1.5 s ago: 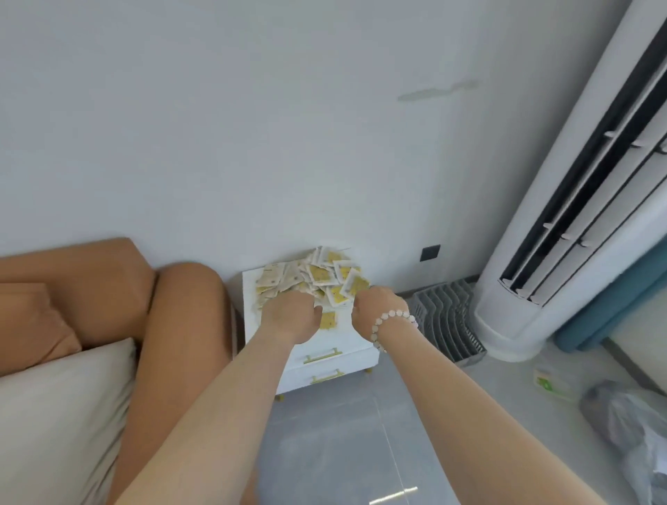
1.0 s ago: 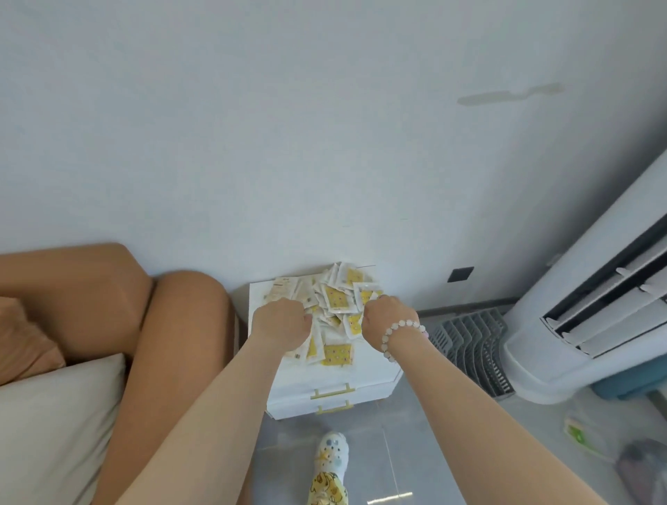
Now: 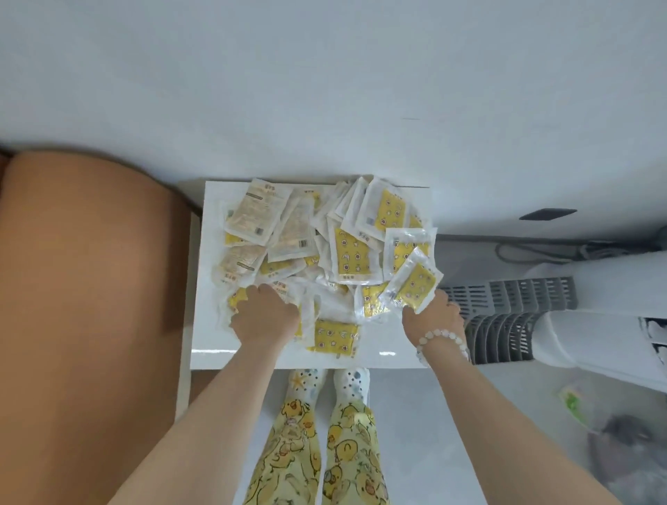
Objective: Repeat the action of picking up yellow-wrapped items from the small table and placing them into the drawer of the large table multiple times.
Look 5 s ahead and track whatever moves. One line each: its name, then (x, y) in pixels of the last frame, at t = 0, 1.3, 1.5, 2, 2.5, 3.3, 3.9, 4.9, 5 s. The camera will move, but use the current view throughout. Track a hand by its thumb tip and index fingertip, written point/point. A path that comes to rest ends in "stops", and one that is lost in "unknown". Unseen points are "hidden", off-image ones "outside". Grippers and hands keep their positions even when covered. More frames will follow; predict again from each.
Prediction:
bunch of yellow-and-white packets: (288, 294) (281, 300) (286, 307) (292, 313) (304, 326) (544, 349) outside hidden hidden
bunch of yellow-and-white packets: (414, 277) (415, 264) (408, 272) (408, 291) (411, 298) (592, 416) outside outside outside
left hand: (285, 302)/(265, 295) (294, 327)/(269, 295) (295, 328)/(270, 298) (295, 341)/(284, 314) (297, 341)/(292, 310) (535, 339)/(546, 329) outside unknown
right hand: (409, 305)/(437, 294) (409, 277)/(414, 269) (402, 284)/(404, 278) (402, 299)/(406, 289) (409, 310)/(409, 302) (600, 423)/(589, 413) outside outside outside

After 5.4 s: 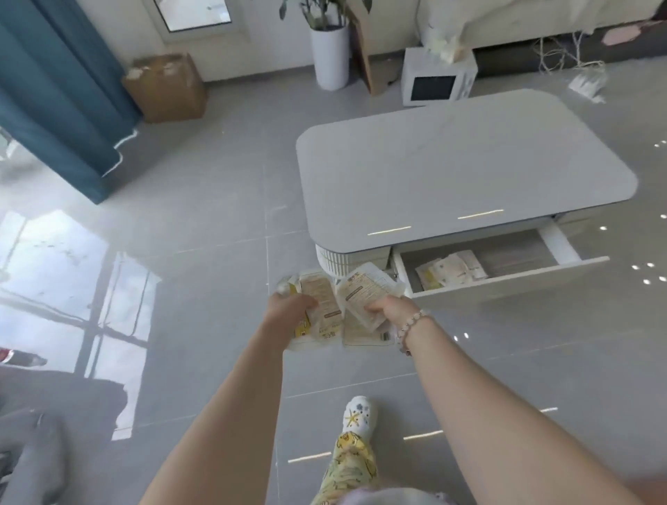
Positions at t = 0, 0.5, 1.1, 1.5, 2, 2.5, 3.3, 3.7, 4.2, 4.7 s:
bunch of yellow-and-white packets: (316, 307) (407, 246) (453, 220) (506, 225) (491, 252) (479, 266) (477, 264) (465, 258) (465, 258) hidden
bunch of yellow-and-white packets: (368, 302) (451, 264) (493, 237) (554, 239) (528, 254) (493, 263) (498, 261) (485, 256) (485, 256) hidden
left hand: (315, 303)/(307, 298) (410, 235)/(396, 233) (455, 213)/(442, 213) (507, 216)/(492, 218) (492, 245)/(481, 251) (479, 258)/(460, 257) (472, 258)/(455, 251) (466, 225)/(458, 232) (435, 92)/(424, 112) (305, 187)/(300, 214)
right hand: (363, 307)/(364, 304) (450, 257)/(450, 263) (494, 228)/(496, 241) (557, 228)/(554, 238) (534, 248)/(535, 256) (493, 263)/(493, 264) (498, 266)/(513, 258) (494, 211)/(490, 217) (458, 68)/(456, 84) (331, 166)/(321, 174)

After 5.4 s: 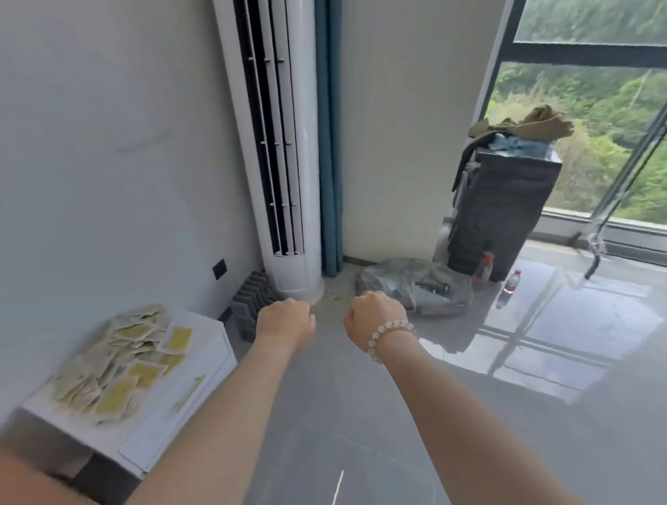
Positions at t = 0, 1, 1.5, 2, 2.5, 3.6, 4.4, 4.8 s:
bunch of yellow-and-white packets: (115, 398) (115, 398) (115, 398) (115, 398) (115, 398) (136, 414) (141, 428) (135, 408)
bunch of yellow-and-white packets: hidden hidden (168, 339) (168, 339) (168, 339) (191, 360) (193, 361) (195, 341)
left hand: (310, 307)/(300, 314) (184, 271)/(178, 283) (129, 309)/(127, 325) (87, 331)/(88, 345) (113, 375)/(92, 382) (161, 416)/(127, 423) (143, 450)/(127, 426) (128, 411)/(122, 403)
right hand: (350, 304)/(356, 311) (200, 255)/(210, 262) (147, 289)/(158, 294) (127, 307)/(140, 313) (163, 341)/(163, 324) (199, 372)/(175, 359) (191, 349)/(191, 359) (199, 339)/(195, 339)

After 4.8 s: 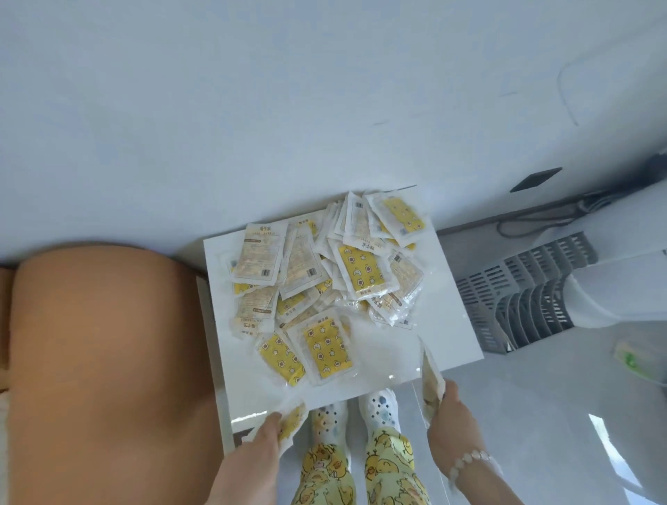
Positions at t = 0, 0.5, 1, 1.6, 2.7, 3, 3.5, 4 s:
bunch of yellow-and-white packets: (290, 424) (357, 340) outside hidden hidden hidden hidden hidden
bunch of yellow-and-white packets: (430, 383) (573, 443) outside hidden hidden hidden hidden hidden
left hand: (277, 444)/(282, 397) (366, 360)/(383, 341) outside unknown
right hand: (442, 414)/(434, 385) (587, 472)/(582, 456) outside unknown

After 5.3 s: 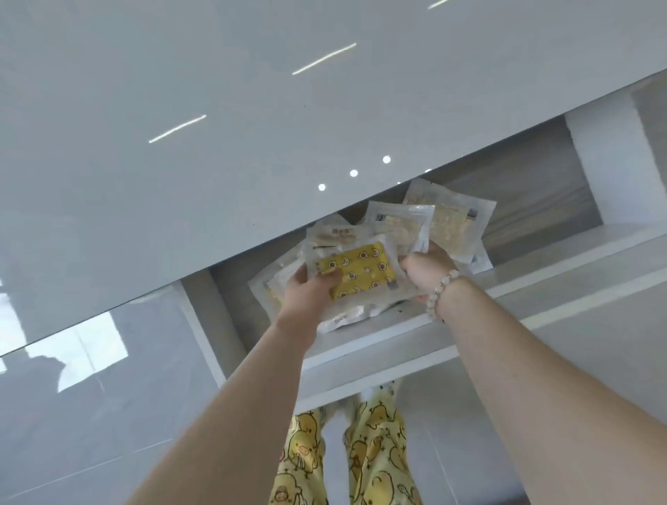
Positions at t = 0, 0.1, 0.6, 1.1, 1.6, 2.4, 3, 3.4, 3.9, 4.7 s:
bunch of yellow-and-white packets: (352, 269) (355, 262) (357, 251) (346, 257) (346, 257) hidden hidden hidden hidden hidden
bunch of yellow-and-white packets: (401, 231) (401, 227) (397, 219) (393, 218) hidden hidden hidden hidden hidden hidden
left hand: (341, 273)/(335, 261) (344, 264)/(338, 254) (339, 242)/(313, 232) (310, 294)/(302, 270) unknown
right hand: (403, 258)/(400, 254) (403, 254)/(402, 250) (405, 231)/(426, 210) (391, 268)/(378, 242) unknown

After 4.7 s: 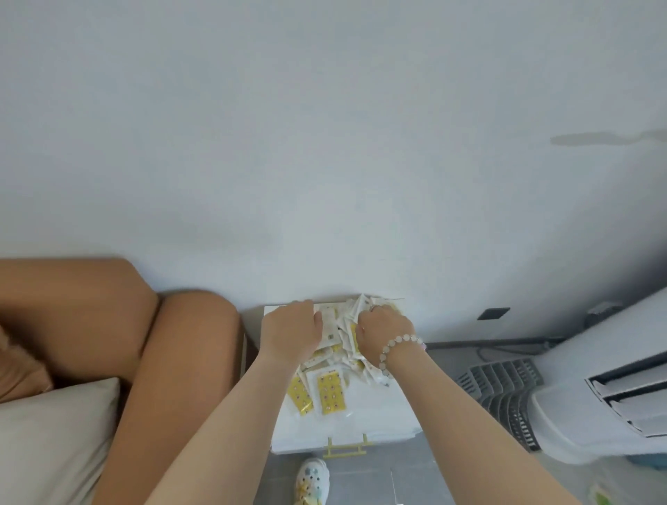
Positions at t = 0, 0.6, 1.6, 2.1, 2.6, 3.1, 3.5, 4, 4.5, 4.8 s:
bunch of yellow-and-white packets: (300, 321) (300, 321) (302, 316) (312, 317) (322, 321) (332, 312) (354, 298) (449, 315) outside outside
bunch of yellow-and-white packets: hidden (383, 302) (377, 301) (380, 304) (383, 311) (388, 306) (414, 308) (516, 350) outside hidden
left hand: (317, 304)/(306, 310) (319, 329)/(313, 332) (317, 321)/(294, 315) (312, 326)/(301, 315) (318, 323)/(312, 312) (326, 308)/(325, 321) (340, 279)/(345, 286) (442, 287)/(447, 298) outside outside
right hand: (358, 317)/(363, 318) (397, 342)/(403, 346) (369, 304)/(389, 305) (377, 314)/(389, 305) (391, 318)/(387, 307) (394, 320)/(393, 324) (415, 322)/(410, 315) (510, 360)/(508, 355) outside outside

